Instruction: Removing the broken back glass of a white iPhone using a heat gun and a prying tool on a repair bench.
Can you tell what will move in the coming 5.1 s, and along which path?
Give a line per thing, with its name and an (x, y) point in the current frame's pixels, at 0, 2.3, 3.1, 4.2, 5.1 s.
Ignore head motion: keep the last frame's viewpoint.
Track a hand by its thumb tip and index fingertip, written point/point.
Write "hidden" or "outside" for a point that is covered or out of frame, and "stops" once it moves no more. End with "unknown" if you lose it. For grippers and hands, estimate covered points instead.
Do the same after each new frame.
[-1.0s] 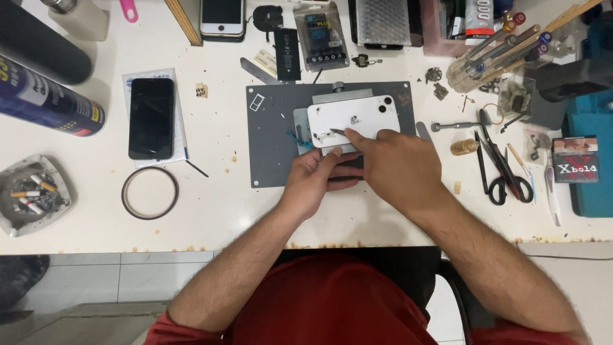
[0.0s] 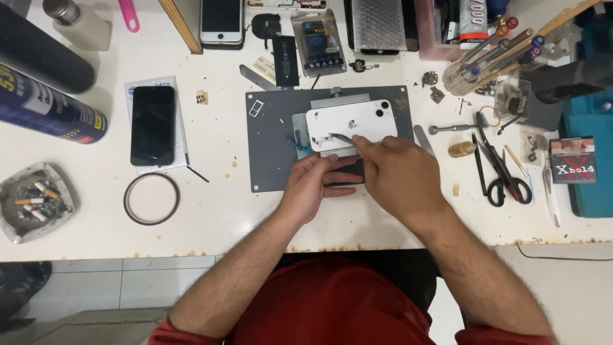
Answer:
metal prying blade: (349, 140) hidden (425, 77) (404, 65) (400, 67)
black heat gun: (578, 82) (610, 113) (398, 79) (389, 76) (386, 77)
left hand: (335, 155)/(343, 161) (268, 196)/(256, 186) (265, 194)/(256, 186) stops
right hand: (368, 153)/(360, 142) outside (391, 58)/(404, 48) (375, 57)/(395, 40) (373, 59)/(395, 42)

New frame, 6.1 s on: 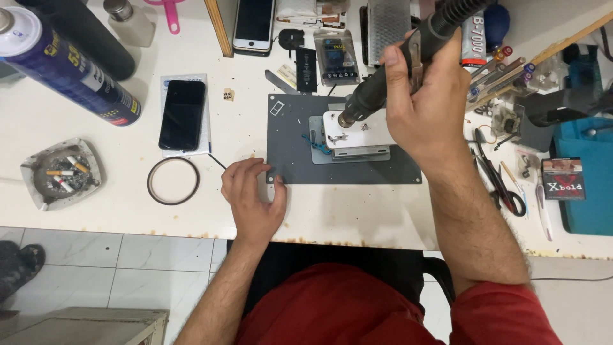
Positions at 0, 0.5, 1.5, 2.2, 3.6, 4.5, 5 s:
metal prying blade: (415, 58) (410, 65) (419, 63) (416, 66) (452, 54) (372, 146) (366, 144)
black heat gun: (400, 69) (399, 73) (404, 73) (405, 72) (420, 60) (395, 45) (398, 48)
left hand: (276, 178)/(269, 169) (275, 177)/(269, 168) (276, 178)/(270, 169) (276, 177)/(271, 169) (403, 98)/(423, 43) (427, 44)/(384, 73) (431, 44)/(411, 64)
right hand: (392, 51)/(410, 41) (389, 55)/(407, 45) (397, 54)/(415, 47) (397, 55)/(416, 46) (400, 60)/(426, 50) (382, 151)/(373, 144) (383, 150)/(368, 143)

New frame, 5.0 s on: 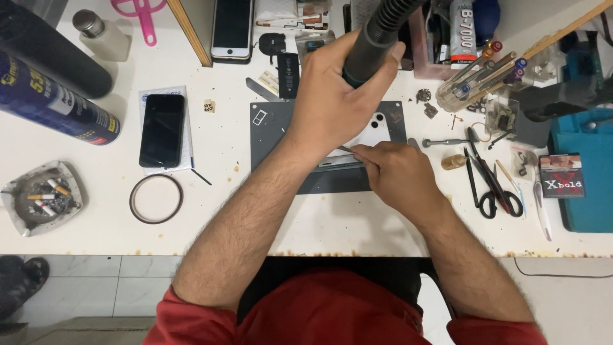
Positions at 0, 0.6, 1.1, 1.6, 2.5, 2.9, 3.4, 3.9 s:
metal prying blade: (351, 150) (346, 147) (346, 146) (346, 144) (341, 142) stops
black heat gun: (364, 58) (356, 53) (365, 50) (360, 50) (352, 49) stops
left hand: (398, 52)/(379, 74) (386, 46)/(359, 73) (393, 44)/(359, 74) (385, 47)/(364, 71) (377, 46)/(353, 73) (378, 44)/(355, 71) stops
right hand: (368, 156)/(352, 149) (371, 155)/(351, 144) (359, 151)/(348, 143) (370, 156)/(351, 144) (372, 156)/(348, 142) (361, 152)/(344, 139) (371, 160)/(347, 146) (369, 164)/(343, 141)

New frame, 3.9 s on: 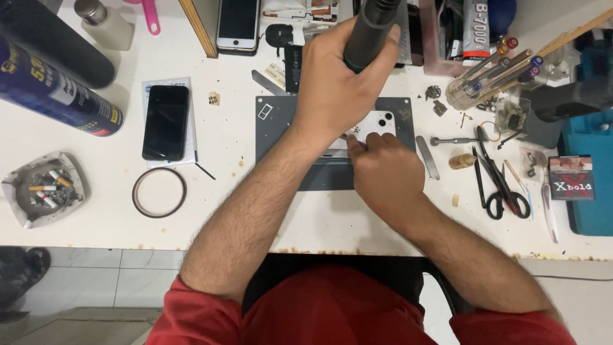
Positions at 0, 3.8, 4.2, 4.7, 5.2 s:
metal prying blade: (347, 137) outside (600, 279) outside outside
black heat gun: (366, 42) outside stops
dark-framed eyeglasses: hidden outside (465, 274) (529, 227) (520, 231)
left hand: (393, 39)/(375, 63) (470, 315)/(480, 304) (436, 239)/(427, 265) unknown
right hand: (377, 162)/(351, 138) (586, 327)/(590, 307) (533, 276)/(560, 288) (576, 268)/(605, 303) (568, 264)/(593, 300)

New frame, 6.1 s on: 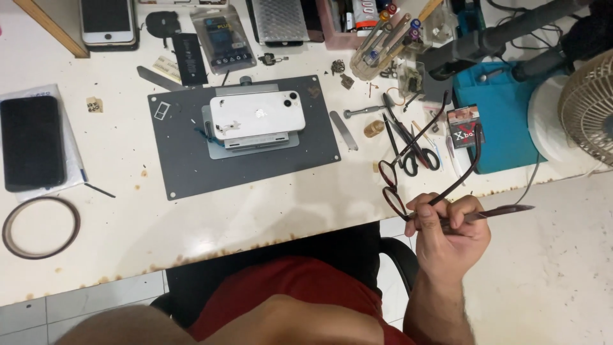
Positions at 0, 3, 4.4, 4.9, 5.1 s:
metal prying blade: (488, 214) hidden (249, 128) stops
left hand: outside outside/(188, 38) (240, 139)/(255, 145) stops
right hand: (427, 204)/(449, 227) (481, 252)/(473, 246) (276, 139)/(267, 132) (280, 133)/(267, 127) (280, 134)/(266, 129)

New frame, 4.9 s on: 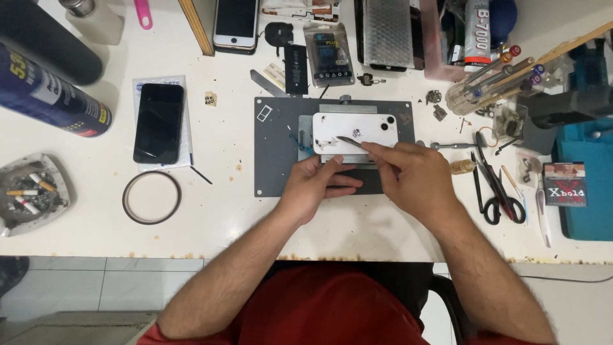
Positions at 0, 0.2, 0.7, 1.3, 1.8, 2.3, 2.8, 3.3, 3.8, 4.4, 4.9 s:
right hand: (380, 157)/(368, 149) (379, 158)/(365, 150) (374, 166)/(361, 153) (374, 167)/(359, 154) (368, 177)/(358, 157) (371, 169)/(361, 153) (369, 173)/(357, 155) (369, 167)/(359, 152) (377, 157)/(364, 150) (376, 157)/(362, 149) (376, 152)/(362, 151)

